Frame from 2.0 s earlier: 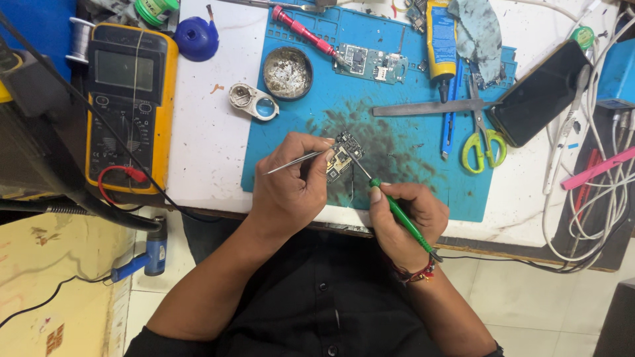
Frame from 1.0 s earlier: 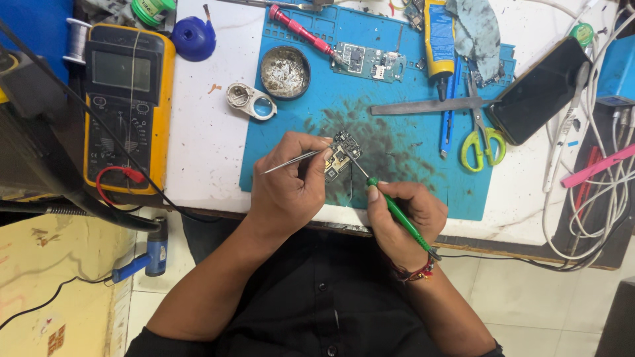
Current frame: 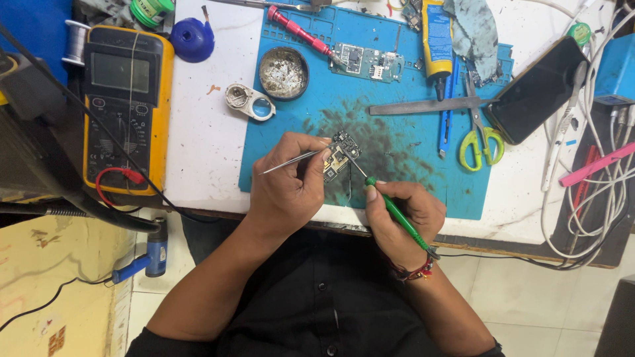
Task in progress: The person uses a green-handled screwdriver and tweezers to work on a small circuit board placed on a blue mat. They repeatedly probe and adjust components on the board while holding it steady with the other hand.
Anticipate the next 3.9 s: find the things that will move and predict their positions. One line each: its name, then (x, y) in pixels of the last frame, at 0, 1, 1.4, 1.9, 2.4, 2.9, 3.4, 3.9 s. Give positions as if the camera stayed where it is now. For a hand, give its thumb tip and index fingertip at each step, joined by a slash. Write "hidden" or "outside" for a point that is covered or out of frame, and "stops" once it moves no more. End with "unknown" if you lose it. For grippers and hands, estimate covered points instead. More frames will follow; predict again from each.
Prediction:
green-handled screwdriver-like tool: (385, 199) (393, 188) (364, 163) (373, 161) (392, 172) (398, 200) (389, 200) (391, 200)
metal tweezers: (297, 159) (287, 156) (258, 156) (265, 174) (281, 167) (304, 174) stops
small black and gold circuit board: (339, 155) (339, 155) (337, 164) (337, 159) (337, 135) stops
left hand: (325, 150)/(319, 145) (320, 147)/(313, 143) (297, 147)/(283, 138) (308, 168)/(299, 155) (319, 162)/(316, 152) (332, 164)/(329, 158) stops
right hand: (374, 187)/(382, 185) (377, 184)/(380, 165) (358, 178)/(346, 134) (339, 180)/(364, 139) (371, 176)/(392, 139) (385, 190)/(395, 184) (376, 189)/(387, 186) (377, 189)/(387, 186)

